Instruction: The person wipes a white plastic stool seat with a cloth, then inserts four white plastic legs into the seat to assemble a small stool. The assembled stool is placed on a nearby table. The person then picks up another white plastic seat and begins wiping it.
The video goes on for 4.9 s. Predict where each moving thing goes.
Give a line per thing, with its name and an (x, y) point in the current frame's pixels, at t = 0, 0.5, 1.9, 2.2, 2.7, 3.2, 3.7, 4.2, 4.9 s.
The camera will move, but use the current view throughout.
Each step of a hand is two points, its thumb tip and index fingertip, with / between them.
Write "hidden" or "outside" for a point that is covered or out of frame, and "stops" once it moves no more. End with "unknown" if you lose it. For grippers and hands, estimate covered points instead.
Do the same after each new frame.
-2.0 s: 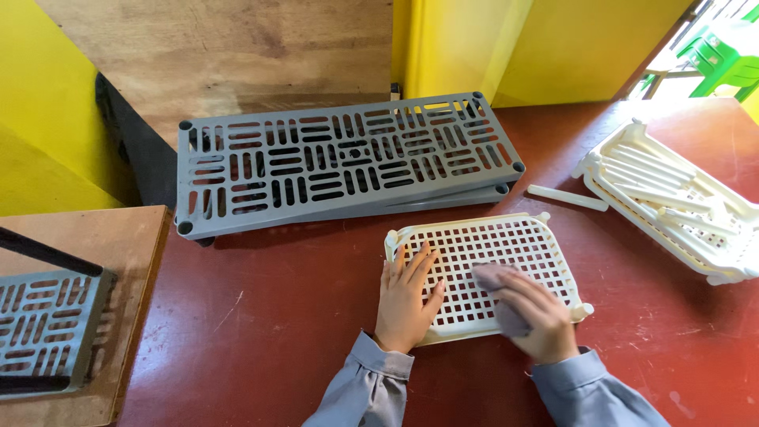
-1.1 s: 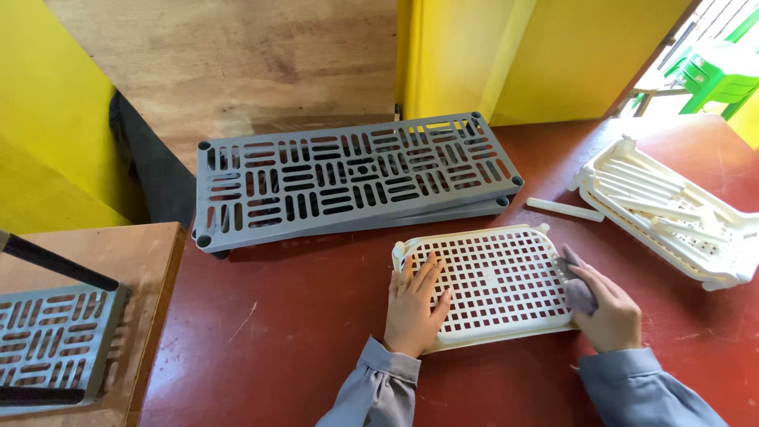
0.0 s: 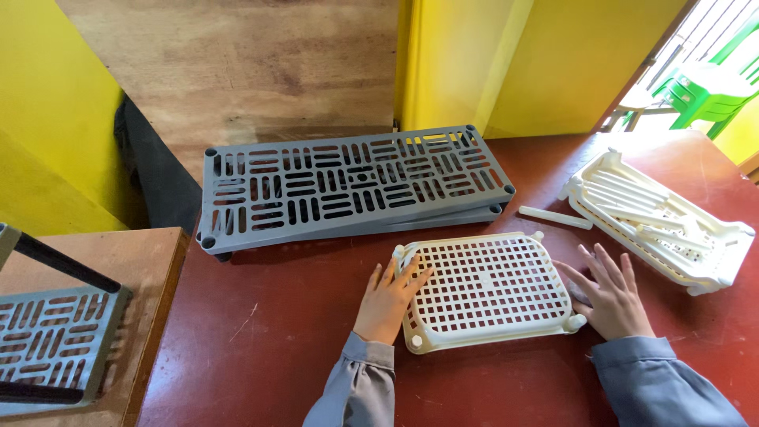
white perforated plastic seat: (486, 289) (489, 291) (465, 275) (449, 283) (423, 283) (401, 279) (397, 287) stops
gray-purple cloth: (581, 288) (604, 296) stops
white plastic tray holding tubes: (656, 222) (656, 222) (656, 222) (656, 222) (656, 222) (656, 222) (663, 216) (671, 233) (676, 229)
left hand: (404, 293)/(430, 270) (400, 288)/(424, 269) (371, 262)/(384, 248) (365, 264)/(356, 255) (341, 260)/(330, 257) (329, 248)/(321, 234) (544, 318)/(538, 295) (591, 249)/(570, 220) (598, 250)/(577, 231)
right hand: (566, 305)/(563, 265) (571, 306)/(569, 274) (544, 249)/(545, 252) (517, 252)/(522, 255) (496, 261)/(494, 251) (587, 264)/(590, 254) (643, 265)/(659, 243) (675, 282)/(674, 276) (685, 280)/(683, 269)

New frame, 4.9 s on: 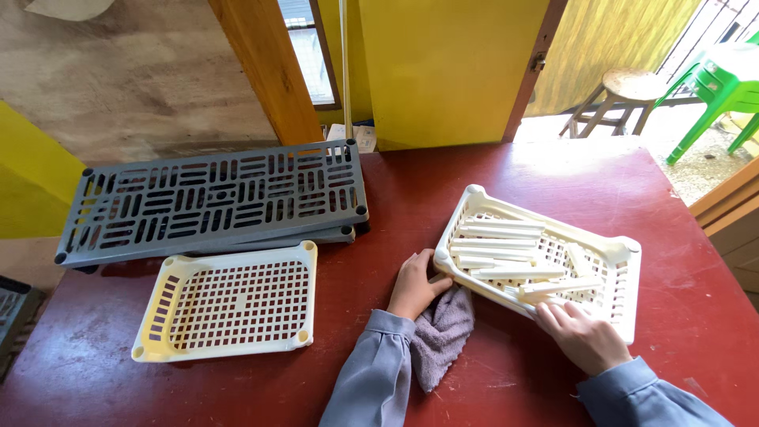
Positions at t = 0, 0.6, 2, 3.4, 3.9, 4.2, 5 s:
white perforated plastic seat: (230, 304) (230, 304) (230, 304) (237, 302) (247, 306) (267, 314) (238, 302)
white plastic tray holding tubes: (540, 263) (537, 255) (531, 242) stops
long white plastic tube: hidden hidden (300, 253) (378, 260) (404, 268) stops
short white plastic leg: (578, 260) (578, 260) (578, 260) (578, 260) (574, 244) (572, 235) (436, 275)
left hand: (452, 279)/(438, 257) (456, 276)/(443, 256) (313, 263)/(315, 241) (303, 303)/(299, 268) (331, 297)/(328, 267) (357, 300)/(344, 264) (305, 314)/(295, 292)
right hand: (544, 321)/(544, 308) (543, 310)/(546, 301) (326, 278)/(330, 261) (387, 265)/(411, 278) (551, 231)/(555, 224) (567, 245)/(586, 238) (446, 290)/(437, 277)

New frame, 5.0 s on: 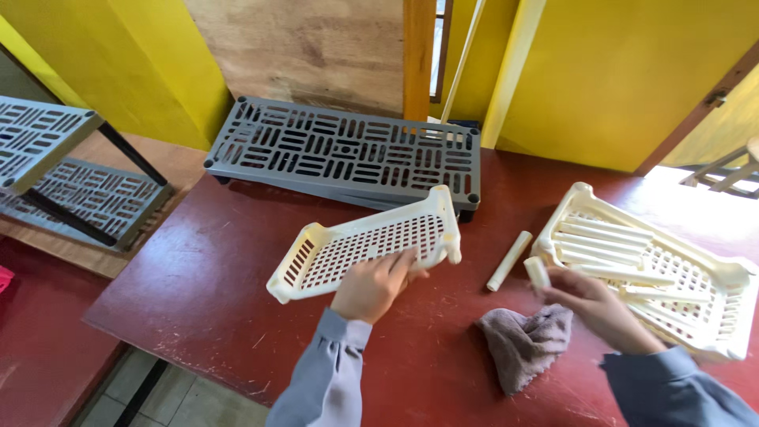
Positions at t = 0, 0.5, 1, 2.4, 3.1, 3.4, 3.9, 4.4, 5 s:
white perforated plastic seat: (365, 247) (365, 238) (356, 224) (345, 218) (353, 216) (359, 215) (364, 215) (425, 213) (449, 231)
short white plastic leg: (537, 275) (504, 243) (468, 218) (452, 211) (461, 232) (471, 248) (472, 240) (534, 232) (554, 234)
left hand: (416, 275)/(410, 253) (442, 221)/(423, 223) (440, 202)/(414, 212) (431, 206)/(407, 217) (441, 222)/(418, 223) (442, 234)/(416, 233) (445, 229)/(421, 224) (386, 221)/(344, 172) (404, 241)/(378, 197)
right hand: (547, 291)/(535, 278) (513, 268)/(517, 242) (474, 242)/(485, 218) (460, 243)/(472, 214) (467, 273)/(484, 200) (466, 286)/(477, 218) (465, 279)/(481, 213) (543, 273)/(554, 210) (647, 271)/(662, 268)

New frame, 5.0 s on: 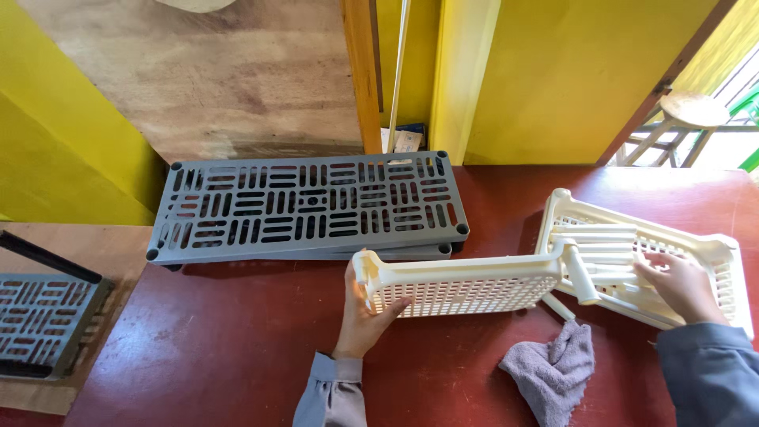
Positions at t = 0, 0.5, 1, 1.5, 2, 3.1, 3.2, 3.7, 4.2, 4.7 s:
white perforated plastic seat: (460, 283) (473, 287) (470, 293) (484, 307) (480, 302) (483, 301) (485, 301) (482, 299) (483, 297) (508, 297)
short white plastic leg: (580, 276) (594, 285) (601, 296) (609, 309) (607, 299) (606, 320) (608, 321) (605, 307) (605, 299) (631, 304)
short white plastic leg: (646, 264) (679, 261) (521, 313) (427, 326) (386, 320) (386, 311) (387, 313) (386, 319) (388, 311) (406, 300)
left hand: (408, 300)/(367, 252) (418, 304)/(368, 250) (427, 309)/(347, 259) (438, 344)/(398, 296) (398, 319)/(373, 319) (399, 321)/(374, 305) (395, 327)/(373, 295) (388, 357)/(382, 267) (392, 344)/(384, 272) (405, 328)/(395, 273)
right hand: (637, 263)/(648, 256) (680, 263)/(697, 238) (523, 324)/(530, 293) (439, 326)/(441, 303) (416, 310)/(419, 268) (385, 346)/(431, 283) (384, 348)/(431, 284) (393, 352)/(431, 285) (398, 341)/(431, 287) (429, 310)/(440, 257)

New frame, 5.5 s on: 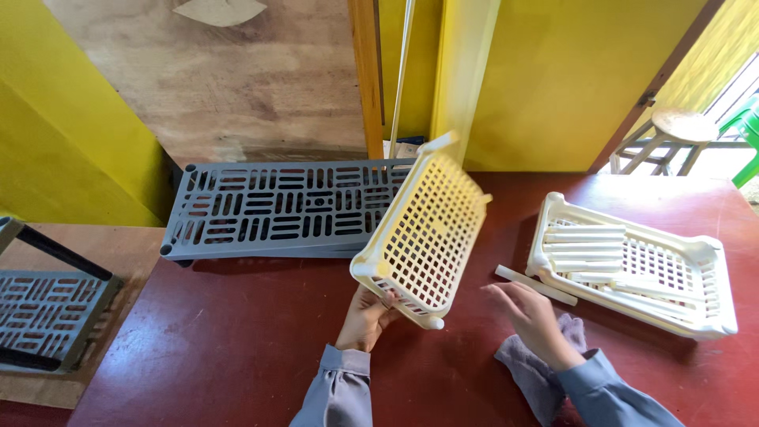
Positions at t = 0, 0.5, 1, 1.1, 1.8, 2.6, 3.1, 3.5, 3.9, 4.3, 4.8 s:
white perforated plastic seat: (427, 232) (437, 253) (425, 270) (423, 271) (424, 272) (422, 266) (419, 266) (419, 265) stops
short white plastic leg: (439, 144) (455, 171) (466, 191) (464, 192) (462, 192) stops
short white plastic leg: (372, 266) (372, 268) (341, 268) (339, 268) (334, 267) stops
short white plastic leg: hidden hidden hidden hidden (595, 264) (522, 260) (506, 261) (506, 261) (504, 257) stops
left hand: (390, 292)/(390, 270) (393, 293)/(389, 276) (365, 293)/(334, 272) (369, 294)/(334, 273) (372, 294)/(324, 275) (403, 301)/(373, 266) (397, 300)/(370, 266) (398, 300)/(369, 266) (399, 296)/(371, 262) stops
right hand: (494, 294)/(489, 289) (503, 300)/(502, 294) (610, 272)/(600, 259) (602, 274)/(593, 262) (599, 269)/(589, 251) (522, 272)/(529, 246) (511, 278)/(512, 249) (521, 275)/(511, 253) (515, 272)/(513, 252) (508, 265)/(512, 250) (506, 258)/(508, 245)

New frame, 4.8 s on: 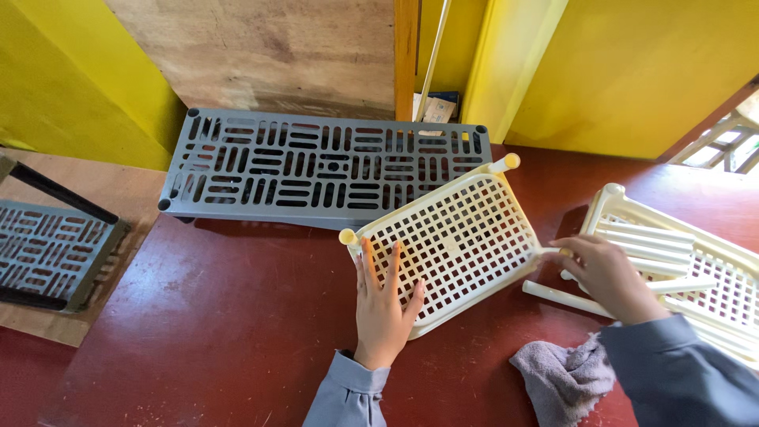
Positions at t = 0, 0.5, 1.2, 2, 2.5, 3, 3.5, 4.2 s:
short white plastic leg: (504, 164) (504, 164) (504, 164) (504, 164) (504, 164) (504, 164) (504, 164) (537, 167)
short white plastic leg: (350, 240) (350, 240) (350, 240) (350, 240) (350, 240) (350, 240) (350, 240) (383, 263)
short white plastic leg: (550, 254) (565, 261) (565, 261) (565, 261) (565, 261) (565, 261) (565, 261) (534, 257)
short white plastic leg: hidden (627, 280) (531, 315) (408, 342) (402, 343) (396, 349) stops
left hand: (421, 284)/(393, 243) (422, 288)/(392, 247) (399, 301)/(399, 266) (398, 309)/(394, 271) (398, 310)/(394, 273) (394, 313)/(390, 275) (393, 313)/(377, 275) (394, 308)/(382, 274)
right hand: (553, 256)/(556, 240) (618, 291)/(618, 269) (526, 332)/(527, 294) (406, 358)/(400, 334) (411, 358)/(395, 334) (392, 373)/(379, 338) (391, 360)/(381, 341) (463, 345)/(445, 322)

